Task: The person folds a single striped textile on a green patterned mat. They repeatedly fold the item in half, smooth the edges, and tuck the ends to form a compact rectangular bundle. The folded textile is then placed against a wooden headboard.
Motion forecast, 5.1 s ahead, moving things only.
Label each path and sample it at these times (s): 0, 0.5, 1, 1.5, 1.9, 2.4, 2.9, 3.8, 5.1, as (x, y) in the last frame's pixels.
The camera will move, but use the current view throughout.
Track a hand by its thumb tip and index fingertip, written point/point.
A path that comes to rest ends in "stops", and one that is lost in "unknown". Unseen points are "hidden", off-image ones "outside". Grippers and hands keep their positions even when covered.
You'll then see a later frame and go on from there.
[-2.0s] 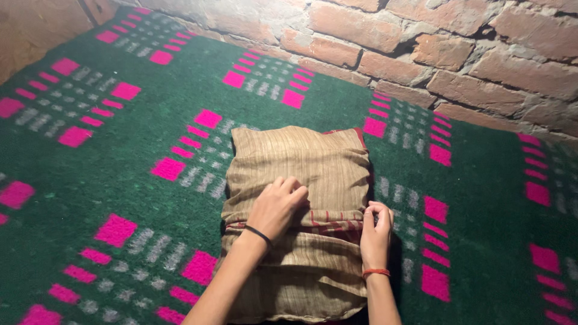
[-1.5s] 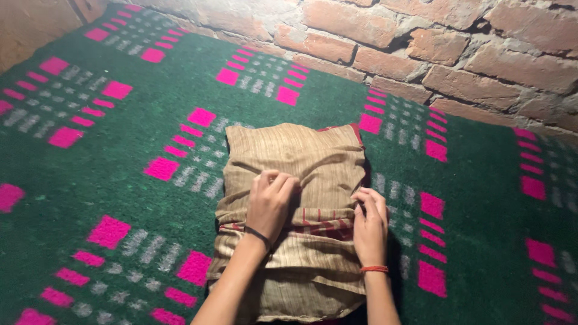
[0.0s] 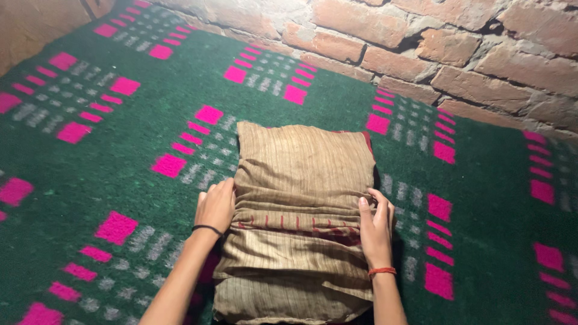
tan pillow cover with red stripes, stuffed: (300, 221) (298, 223) (297, 223) (304, 224) (304, 226) (304, 226) (343, 199) (318, 212) (322, 215)
left hand: (233, 192)/(233, 189) (233, 201)/(227, 192) (235, 210)/(232, 207) (291, 232)/(294, 222) (286, 237)/(276, 234) (248, 234)/(227, 210) (285, 224)/(278, 206) (249, 195)/(244, 173) (279, 193)/(285, 185)
right hand: (363, 202)/(371, 192) (357, 199)/(369, 182) (351, 200)/(355, 186) (343, 232)/(335, 229) (374, 222)/(370, 218) (377, 208)/(380, 203) (370, 231)/(380, 186) (358, 218)/(363, 203) (353, 210)/(352, 209)

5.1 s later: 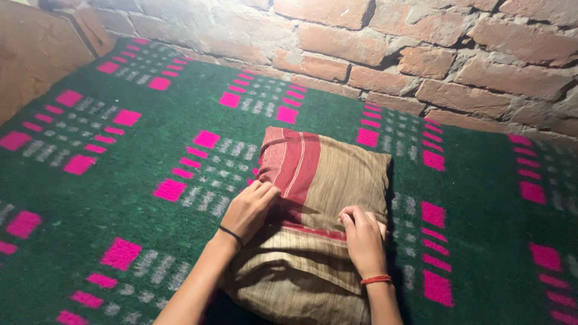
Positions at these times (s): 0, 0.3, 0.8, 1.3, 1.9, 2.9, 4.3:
tan pillow cover with red stripes, stuffed: (312, 223) (308, 225) (305, 225) (309, 226) (308, 203) (313, 213) (310, 208)
left hand: (270, 204)/(275, 196) (265, 225)/(262, 220) (313, 255)/(299, 228) (348, 276)/(335, 264) (340, 225)/(339, 214) (285, 261)/(283, 234) (223, 262)/(225, 245)
right hand: (342, 217)/(341, 216) (327, 236)/(328, 236) (370, 220)/(383, 203) (379, 228)/(381, 219) (372, 224)/(386, 201) (372, 262)/(375, 257) (379, 242)/(372, 241)

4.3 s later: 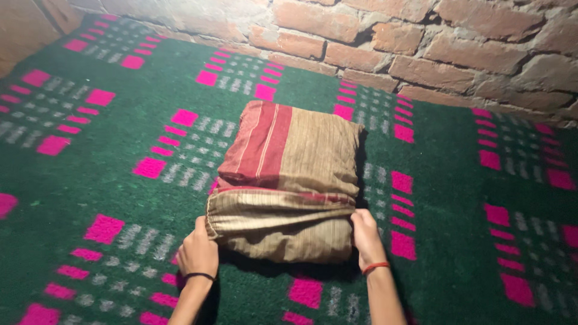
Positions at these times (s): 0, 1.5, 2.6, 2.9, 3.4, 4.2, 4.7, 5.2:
tan pillow cover with red stripes, stuffed: (287, 182) (308, 177) (296, 190) (291, 199) (288, 197) (292, 203) (298, 198) (283, 171)
left hand: (203, 237)/(205, 221) (298, 223)/(287, 217) (278, 221)/(272, 225) (242, 250)/(207, 244) (173, 271)/(176, 262) (231, 194)/(212, 184) (243, 182)/(225, 152) (223, 198)/(205, 196)
right hand: (352, 211)/(346, 211) (394, 204)/(390, 204) (442, 226)/(421, 252) (346, 202)/(340, 204) (311, 219)/(314, 207) (371, 200)/(377, 199) (351, 215)/(353, 217) (328, 232)/(354, 210)

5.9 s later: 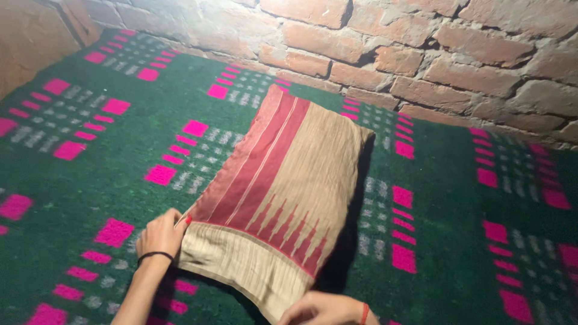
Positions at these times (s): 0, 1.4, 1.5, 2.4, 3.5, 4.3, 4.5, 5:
tan pillow cover with red stripes, stuffed: (280, 194) (269, 208) (261, 214) (258, 201) (256, 200) (259, 205) (259, 203) (257, 198)
left hand: (186, 220)/(179, 220) (228, 262)/(239, 244) (201, 265)/(215, 248) (261, 200)/(245, 173) (134, 244)/(129, 252) (167, 161)/(162, 163) (154, 166)/(143, 161) (256, 257)/(252, 219)
right hand: outside (365, 185)/(353, 182) (360, 185)/(349, 179) (329, 169)/(331, 156) (367, 210)/(367, 215) (374, 206)/(367, 205) (373, 205)/(369, 204) (387, 205)/(376, 200)

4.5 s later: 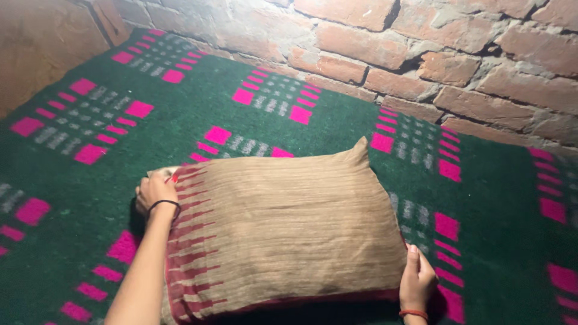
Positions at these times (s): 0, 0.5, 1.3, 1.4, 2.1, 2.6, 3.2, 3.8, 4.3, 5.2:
tan pillow cover with red stripes, stuffed: (280, 232) (278, 233) (280, 236) (279, 238) (275, 230) (271, 234) (271, 237) (304, 242) (307, 234) (308, 240)
left hand: (173, 181)/(162, 175) (271, 310)/(269, 265) (168, 306)/(175, 275) (174, 315)/(175, 274) (265, 209)/(251, 186) (243, 263)/(235, 236) (208, 258)/(181, 252) (220, 279)/(213, 269) (210, 236)/(202, 230) (195, 261)/(172, 254)
right hand: (415, 248)/(409, 244) (433, 251)/(420, 241) (421, 301)/(418, 294) (431, 294)/(433, 284) (395, 190)/(400, 184) (341, 251)/(344, 228) (351, 290)/(354, 276) (348, 286)/(361, 268) (287, 323)/(268, 316) outside/(311, 274)

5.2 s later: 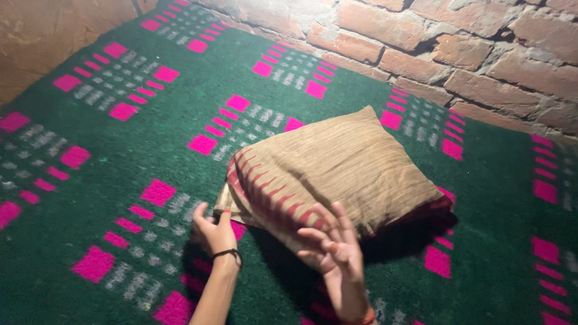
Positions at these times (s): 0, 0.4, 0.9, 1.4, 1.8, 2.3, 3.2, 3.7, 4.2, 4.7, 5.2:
tan pillow cover with red stripes, stuffed: (330, 185) (326, 195) (336, 207) (333, 206) (344, 166) (351, 165) (355, 170) (354, 171) (358, 163) (361, 162) (362, 156)
left hand: (227, 205)/(205, 200) (206, 191)/(202, 191) (189, 211)/(192, 225) (294, 216)/(275, 219) (314, 218)/(294, 213) (319, 234)/(321, 222) (319, 211)/(314, 200) (309, 202)/(307, 203) (311, 183)/(313, 189) (326, 196)/(312, 194) (332, 172)/(329, 178)
right hand: (337, 245)/(336, 205) (351, 239)/(359, 271) (398, 218)/(407, 213) (400, 206)/(428, 216) (408, 142)/(435, 110) (378, 226)/(377, 217) (366, 227)/(368, 223) (362, 231)/(363, 232) (364, 226)/(365, 228) (386, 209)/(387, 205) (388, 208)/(382, 203)

